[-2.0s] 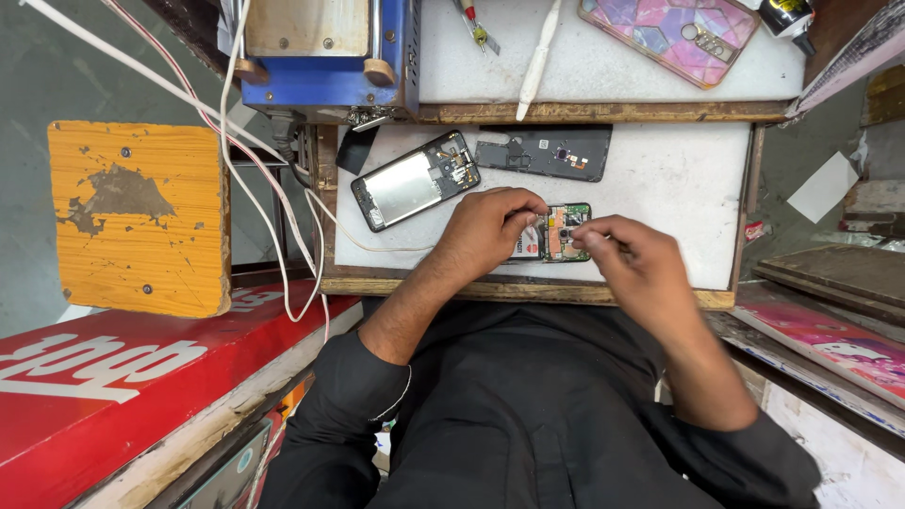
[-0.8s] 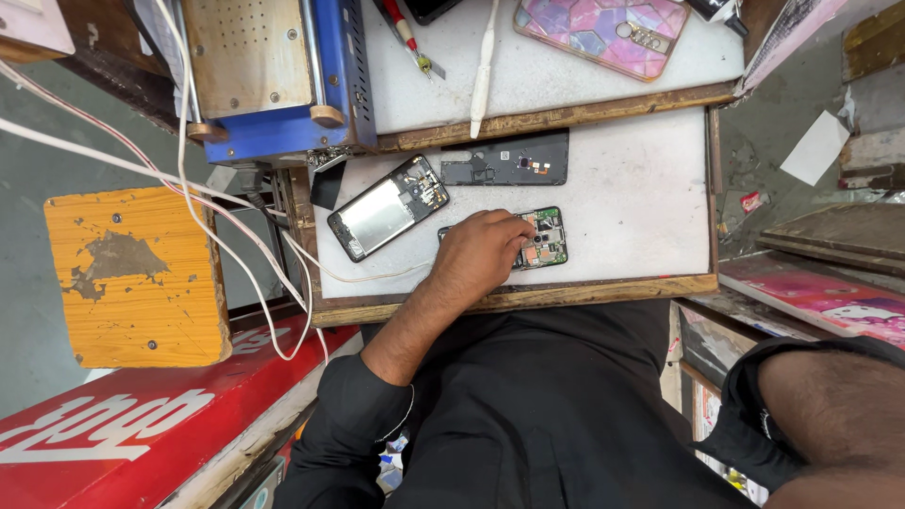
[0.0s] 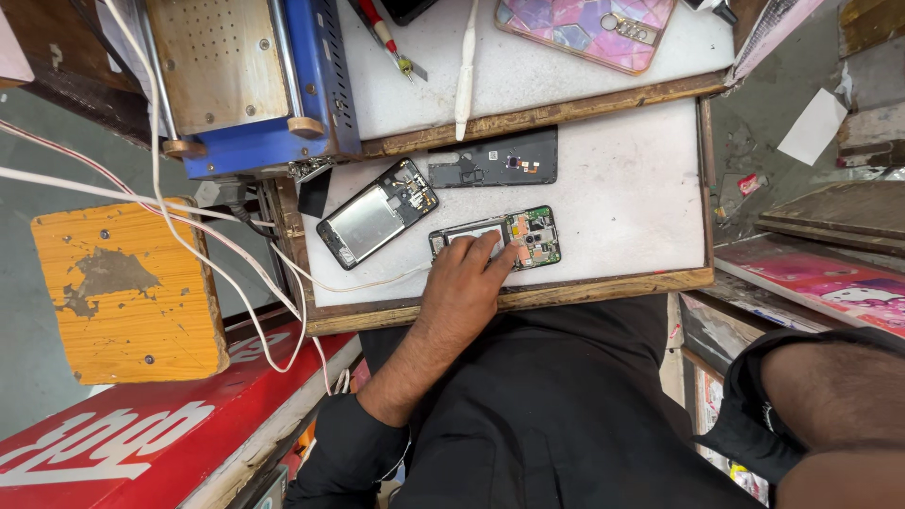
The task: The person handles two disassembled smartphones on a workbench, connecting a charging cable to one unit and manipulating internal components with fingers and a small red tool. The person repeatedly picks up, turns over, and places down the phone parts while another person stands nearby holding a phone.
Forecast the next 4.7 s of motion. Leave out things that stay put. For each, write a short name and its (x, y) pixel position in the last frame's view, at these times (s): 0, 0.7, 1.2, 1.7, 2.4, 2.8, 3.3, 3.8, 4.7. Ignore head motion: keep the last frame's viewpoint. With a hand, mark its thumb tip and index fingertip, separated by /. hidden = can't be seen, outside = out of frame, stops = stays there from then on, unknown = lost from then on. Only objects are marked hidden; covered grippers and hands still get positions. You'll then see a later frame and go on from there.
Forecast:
opened smartphone with battery and circuit board: (495, 242) (495, 252) (489, 250) (494, 250) (498, 238) (514, 247) (516, 245) (507, 247) (494, 241)
small camera module with flex connector: (522, 164) (522, 164) (518, 166) (519, 200) (522, 249) (524, 239) (535, 239) (535, 239) hidden
left hand: (488, 271)/(512, 247) (442, 258)/(443, 239) (429, 262)/(430, 247) (484, 257)/(485, 227) (516, 253)/(513, 219) (514, 241)/(514, 232) (517, 242)/(516, 233) (501, 241)/(503, 222) (517, 289)/(514, 257)
right hand: (670, 363)/(635, 334) (605, 201)/(600, 179) (532, 171)/(541, 163) (539, 230)/(542, 220) (531, 247)/(527, 240) (541, 234)/(543, 227) (547, 256)/(547, 244) (536, 264)/(536, 242) (532, 261)/(523, 239)

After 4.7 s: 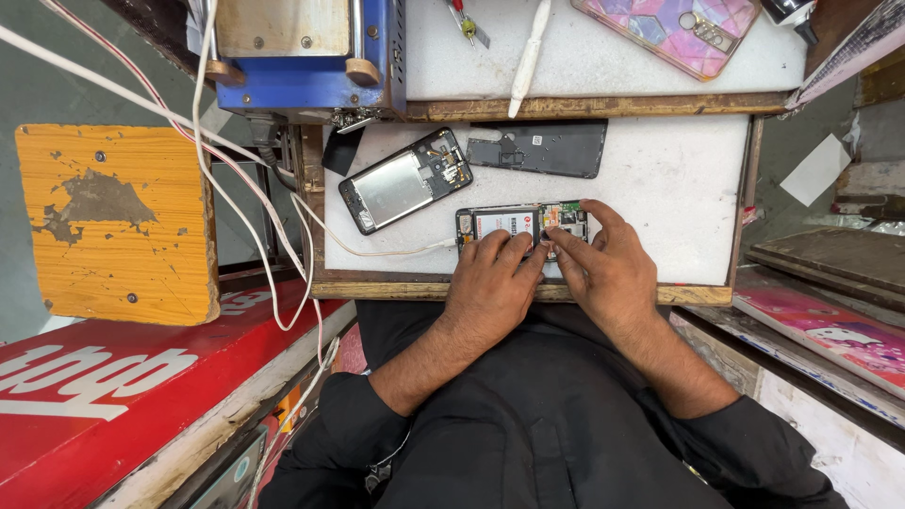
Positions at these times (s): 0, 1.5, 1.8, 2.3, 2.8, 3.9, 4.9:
black phone housing with silver plate: (404, 180) (404, 180) (404, 180) (410, 179) (415, 179) (467, 183) (532, 235)
left hand: (539, 278)/(543, 245) (538, 275)/(540, 238) (536, 278)/(537, 241) (406, 213)/(392, 172) (414, 220)/(395, 144) (446, 173)/(458, 145) (523, 263)/(533, 247)
right hand: (559, 252)/(554, 229) (556, 243)/(548, 214) (555, 244)/(546, 215) (577, 239)/(571, 209) (594, 235)/(587, 215) (594, 233)/(593, 206) (572, 218)/(554, 199)

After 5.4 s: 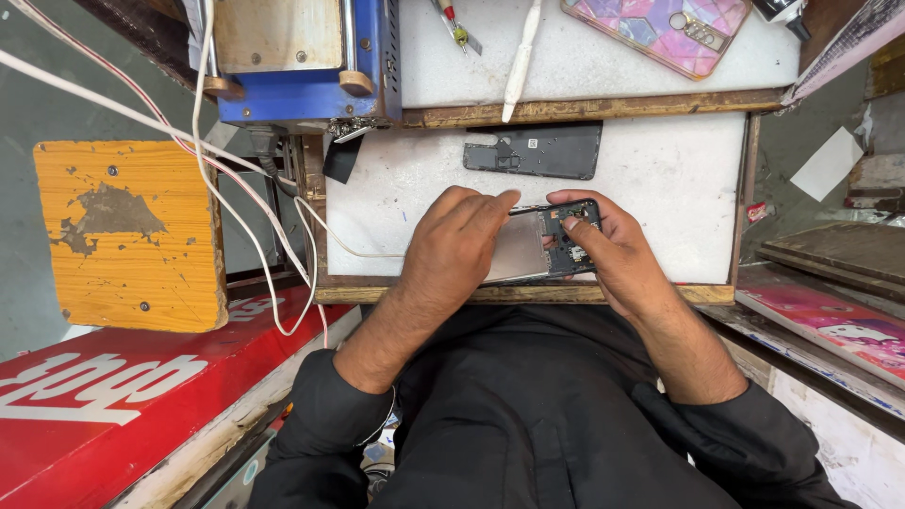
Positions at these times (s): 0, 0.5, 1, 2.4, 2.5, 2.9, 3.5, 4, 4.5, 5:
opened smartphone with battery and circuit board: (516, 236) (516, 236) (516, 236) (516, 236) (516, 236) (516, 236) (517, 234) (516, 244) (440, 210) (555, 235)
black phone housing with silver plate: (526, 243) (530, 241) (528, 245) (614, 215) (617, 212) (653, 209) (663, 210) (673, 207) (608, 220) (566, 264)
white charging cable: (361, 254) (361, 254) (361, 254) (343, 243) (341, 242) (328, 254) (350, 261) stops
left hand: (502, 220)/(513, 192) (513, 226)/(519, 203) (521, 218)/(512, 210) (447, 250)/(447, 237) (446, 247)/(448, 236) (432, 247)/(436, 230) (501, 259)/(502, 195) (493, 256)/(490, 236) (429, 234)/(431, 202) (518, 257)/(556, 232)
right hand: (567, 220)/(550, 201) (565, 221)/(550, 203) (564, 224)/(549, 209) (669, 198)/(657, 177) (672, 196)/(658, 176) (712, 198)/(699, 178) (734, 192)/(712, 175) (754, 192)/(726, 178) (691, 189)/(653, 181) (630, 208)/(589, 200)

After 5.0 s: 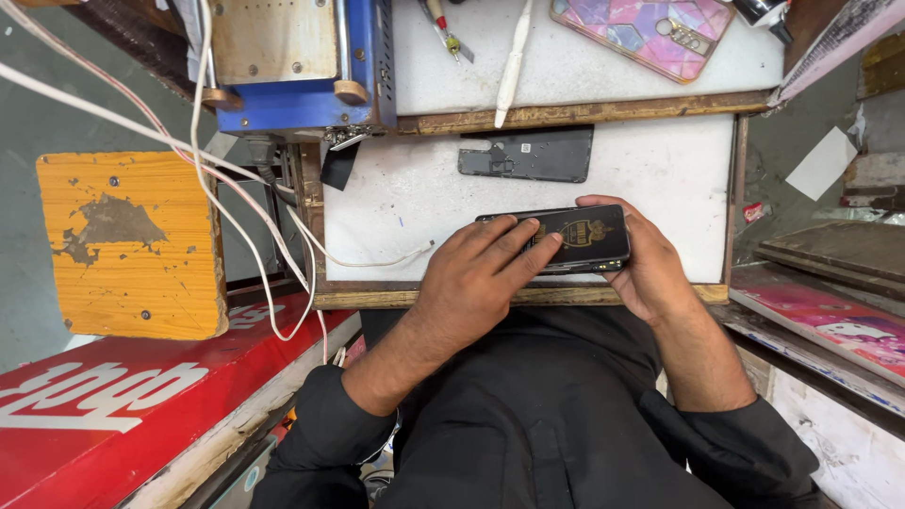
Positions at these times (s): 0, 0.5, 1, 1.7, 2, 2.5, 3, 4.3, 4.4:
opened smartphone with battery and circuit board: (552, 238) (523, 214) (461, 214) (456, 224) (458, 233) (455, 228) stops
black phone housing with silver plate: (563, 266) (550, 243) (588, 236) (587, 233) (587, 233) (585, 233) (581, 234) (591, 233) (591, 233)
small metal bracket: hidden hidden hidden hidden hidden hidden hidden (467, 272) (449, 237)
left hand: (515, 259)/(553, 234) (484, 248)/(511, 213) (451, 239)/(451, 203) (440, 235)/(444, 213) (442, 244)/(440, 224) (438, 247)/(430, 204) (504, 267)/(499, 247) (458, 269)/(460, 256) (441, 242)/(442, 230)
right hand: (626, 210)/(585, 203) (622, 209)/(585, 204) (667, 209)/(638, 196) (652, 222)/(663, 190) (653, 218)/(662, 190) (584, 254)/(587, 225) (581, 246)/(586, 225) (505, 294)/(504, 272) (509, 279)/(503, 255)

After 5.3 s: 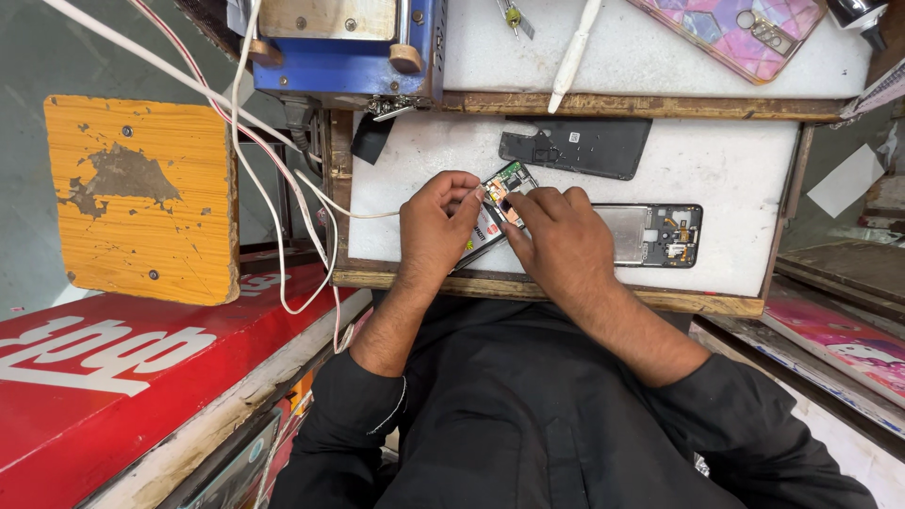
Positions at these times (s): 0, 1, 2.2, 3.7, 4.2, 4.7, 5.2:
small metal bracket: (482, 194) (500, 206) hidden hidden hidden hidden hidden
left hand: (480, 193)/(477, 185) (497, 213)/(493, 204) (476, 217)/(475, 201) (466, 235)/(482, 203) (484, 267)/(480, 206) (485, 262)/(492, 190) (487, 262)/(496, 172)
right hand: (509, 229)/(512, 198) (512, 208)/(513, 195) (515, 249)/(505, 222) (516, 258)/(501, 224) (539, 261)/(526, 229) (724, 239)/(728, 219) (718, 243)/(727, 221)

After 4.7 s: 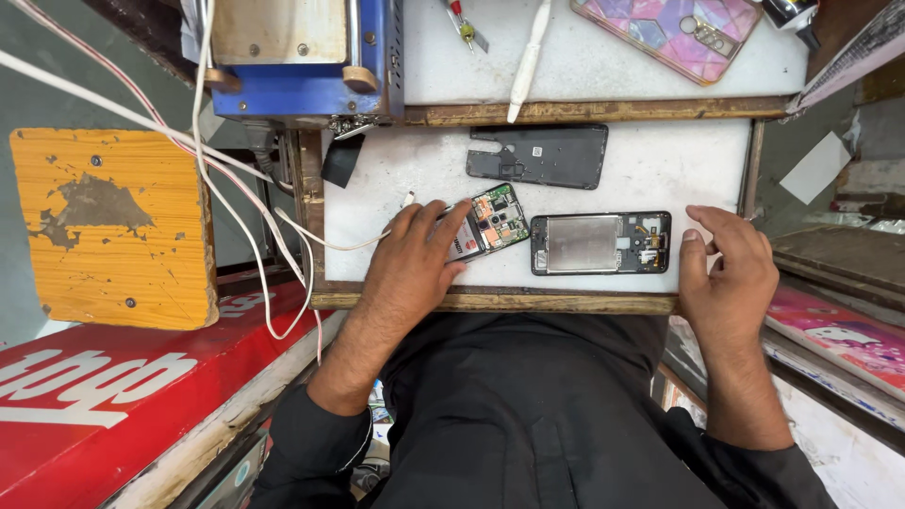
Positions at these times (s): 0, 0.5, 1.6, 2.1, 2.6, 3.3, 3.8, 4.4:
opened smartphone with battery and circuit board: (468, 229) (471, 231) (559, 243) (583, 244) (587, 236) (589, 236) (584, 232) (636, 249)
left hand: (464, 273)/(464, 203) (465, 273)/(466, 185) (546, 265)/(541, 241) (584, 238)/(572, 228) (585, 231)/(570, 223) (586, 250)/(578, 215) (589, 253)/(571, 213) (632, 252)/(628, 252)
right hand: (691, 236)/(692, 216) (687, 239)/(693, 218) (585, 275)/(598, 215) (621, 250)/(633, 203) (612, 250)/(637, 207) (606, 244)/(628, 215) (612, 239)/(620, 218) (713, 244)/(686, 209)

